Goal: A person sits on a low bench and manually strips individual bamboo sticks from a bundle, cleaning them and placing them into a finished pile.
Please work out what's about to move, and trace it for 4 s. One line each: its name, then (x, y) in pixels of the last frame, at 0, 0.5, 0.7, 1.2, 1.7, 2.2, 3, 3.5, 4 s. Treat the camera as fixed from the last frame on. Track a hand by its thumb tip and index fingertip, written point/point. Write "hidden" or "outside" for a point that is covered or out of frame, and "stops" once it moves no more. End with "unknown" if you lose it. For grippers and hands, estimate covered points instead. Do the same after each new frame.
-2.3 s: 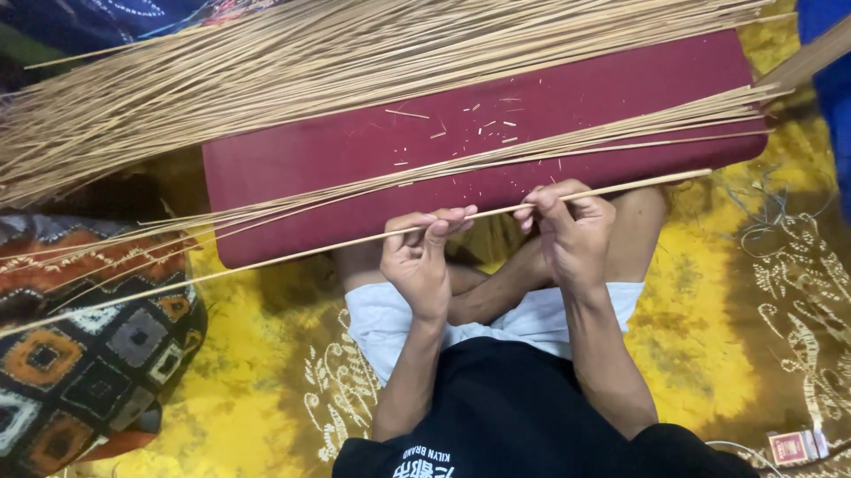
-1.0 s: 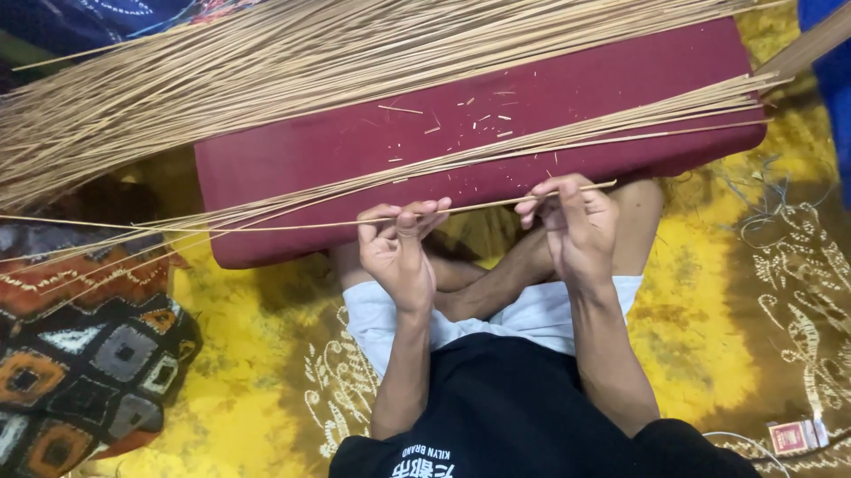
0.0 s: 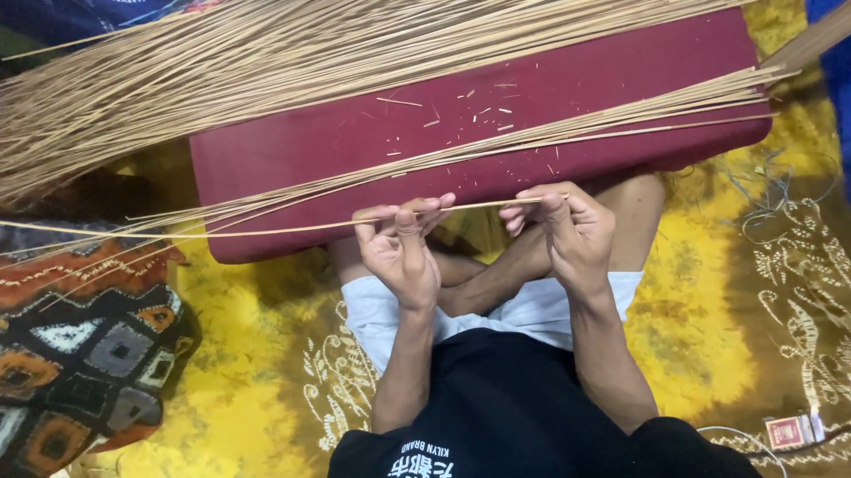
long thin bamboo stick: (273, 231) (276, 239) (278, 239) (283, 248) (282, 231) (286, 209) (305, 164) (344, 136) (330, 137)
left hand: (401, 209)/(395, 211) (400, 213)/(393, 217) (401, 213)/(392, 216) (408, 214)/(400, 216) (402, 204)/(394, 207) (409, 200)/(402, 200) (426, 175)/(424, 167) (248, 139)/(243, 127) (321, 159)/(307, 90)
right hand: (552, 193)/(523, 194) (542, 188)/(537, 187) (542, 189)/(541, 186) (520, 201)/(520, 199) (476, 269)/(480, 276) (493, 246)/(484, 211) (591, 161)/(560, 169) (654, 135)/(624, 152) (629, 129)/(604, 146)

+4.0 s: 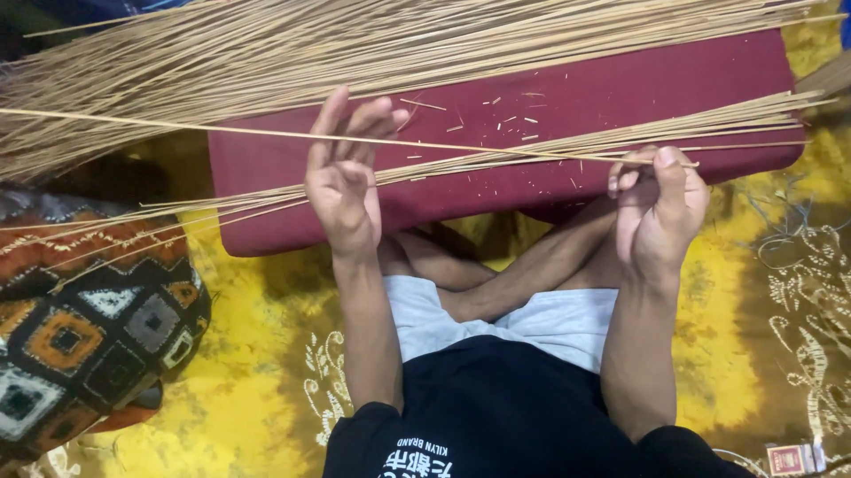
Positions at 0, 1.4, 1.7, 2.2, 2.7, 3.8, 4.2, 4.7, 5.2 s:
long thin bamboo stick: (359, 139) (428, 164) (427, 166) (391, 199) (384, 225) (465, 194) (469, 190) (469, 193) (485, 189)
left hand: (353, 164)/(341, 91) (371, 184)/(385, 179) (378, 183)/(389, 178) (407, 191)/(416, 187) (440, 213)/(454, 213) (420, 202)/(440, 192) (418, 201)/(439, 192) (426, 196)/(440, 184) (450, 195)/(468, 190)
right hand: (664, 151)/(635, 166) (507, 192)/(500, 201) (525, 92)/(528, 106) (558, 154)/(534, 170) (524, 194)/(509, 196) (503, 205)/(496, 218) (487, 233)/(486, 250) (499, 237)/(510, 169) (641, 143)/(608, 160)

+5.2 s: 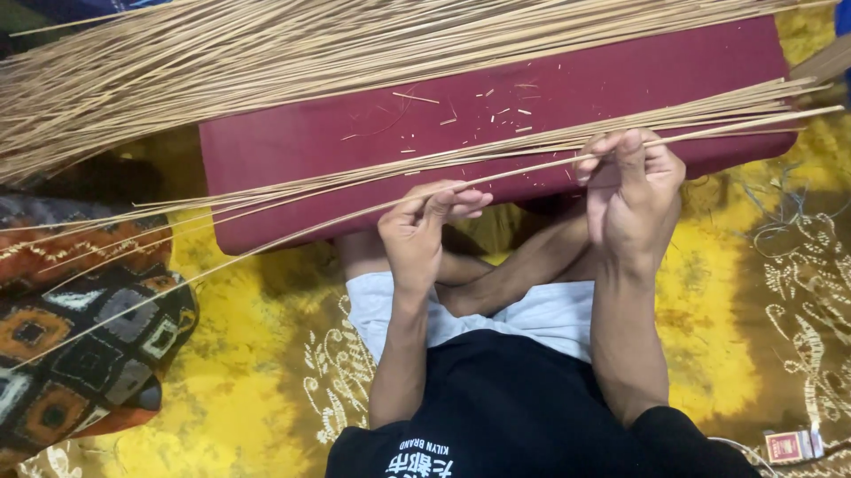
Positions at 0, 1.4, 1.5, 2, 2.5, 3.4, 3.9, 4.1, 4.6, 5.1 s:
long thin bamboo stick: (479, 181) (462, 160) (460, 169) (343, 208) (315, 221) (317, 225) (323, 217) (323, 216) (312, 213) (305, 214)
left hand: (443, 187)/(461, 182) (327, 172)/(362, 157) (362, 179)/(380, 169) (414, 196)/(424, 188) (399, 205)/(412, 202) (398, 208)/(411, 203) (402, 203)/(415, 200) (401, 202)/(414, 199) (397, 196)/(410, 194) (384, 196)/(397, 191)
right hand: (633, 130)/(600, 148) (647, 119)/(622, 136) (625, 124)/(604, 144) (585, 158)/(564, 164) (661, 184)/(575, 175) (553, 195)/(536, 228) (506, 228)/(510, 265) (492, 243)/(505, 272) (516, 155)/(542, 59) (626, 158)/(612, 151)

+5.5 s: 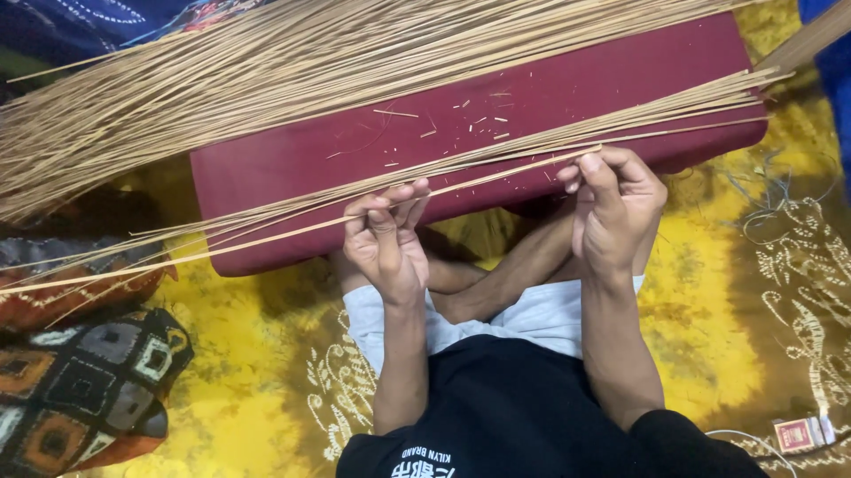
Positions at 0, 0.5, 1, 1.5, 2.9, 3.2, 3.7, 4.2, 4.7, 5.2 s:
long thin bamboo stick: (295, 231) (296, 228) (268, 215) (274, 208) (280, 232) (286, 240) (294, 251) (295, 242) (283, 232) (296, 225)
left hand: (373, 208)/(384, 203) (368, 206)/(379, 202) (336, 192)/(347, 187) (354, 196)/(366, 187) (363, 211)/(377, 207) (375, 219)/(390, 217) (393, 222)/(407, 226) (383, 220)/(397, 217) (367, 219)/(381, 214) (371, 217)/(384, 206)
right hand: (585, 154)/(584, 158) (528, 183)/(531, 185) (469, 156)/(464, 76) (577, 147)/(528, 159) (557, 166)/(554, 166) (560, 169)/(558, 169) (571, 171)/(573, 178) (565, 179)/(571, 186) (568, 187)/(546, 210) (559, 205)/(555, 219)

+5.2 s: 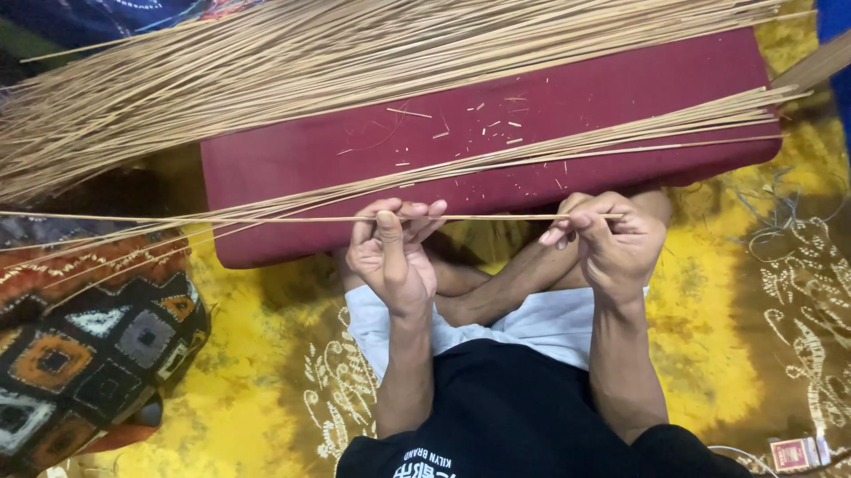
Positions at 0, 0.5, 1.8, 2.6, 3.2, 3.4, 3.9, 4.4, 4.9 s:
long thin bamboo stick: (306, 219) (317, 225) (325, 229) (322, 229) (328, 219) (327, 220) (324, 225) (330, 238) (327, 234)
left hand: (381, 215)/(395, 204) (386, 222)/(400, 217) (380, 226)/(394, 221) (373, 225)/(388, 222) (378, 221)/(391, 215) (376, 221)/(389, 215) (375, 224)/(389, 219) (391, 235)/(405, 233) (374, 230)/(388, 229)
right hand: (572, 212)/(567, 227) (575, 216)/(576, 222) (615, 211)/(607, 173) (570, 212)/(572, 212) (566, 231)/(590, 193) (561, 229)/(570, 199) (575, 225)/(575, 218) (576, 218)/(574, 208) (578, 210)/(560, 211)

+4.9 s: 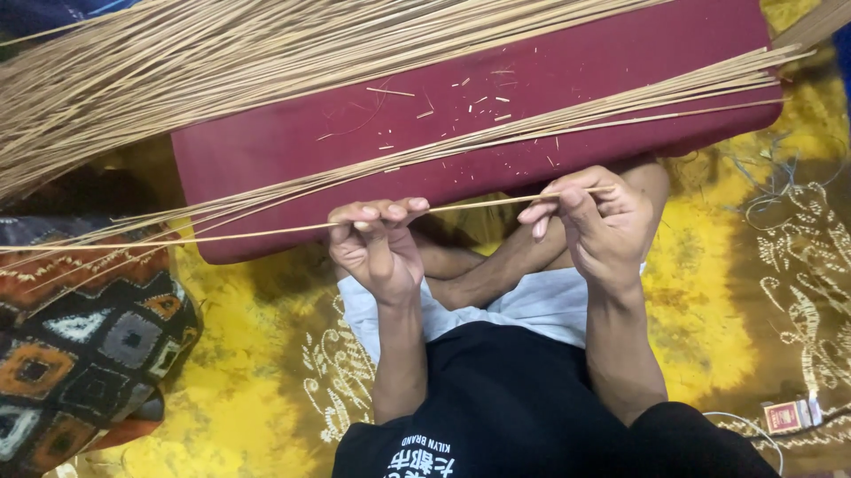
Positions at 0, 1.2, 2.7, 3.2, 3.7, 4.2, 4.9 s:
left hand: (356, 220)/(372, 218) (350, 222)/(365, 218) (362, 205)/(376, 200) (352, 208)/(368, 204) (357, 215)/(373, 211) (370, 212)/(385, 210) (367, 210)/(382, 208)
right hand: (569, 190)/(551, 192) (556, 194)/(559, 188) (519, 190)/(505, 199) (557, 179)/(554, 166) (538, 185)/(554, 183) (541, 186)/(587, 127) (503, 191)/(499, 186)

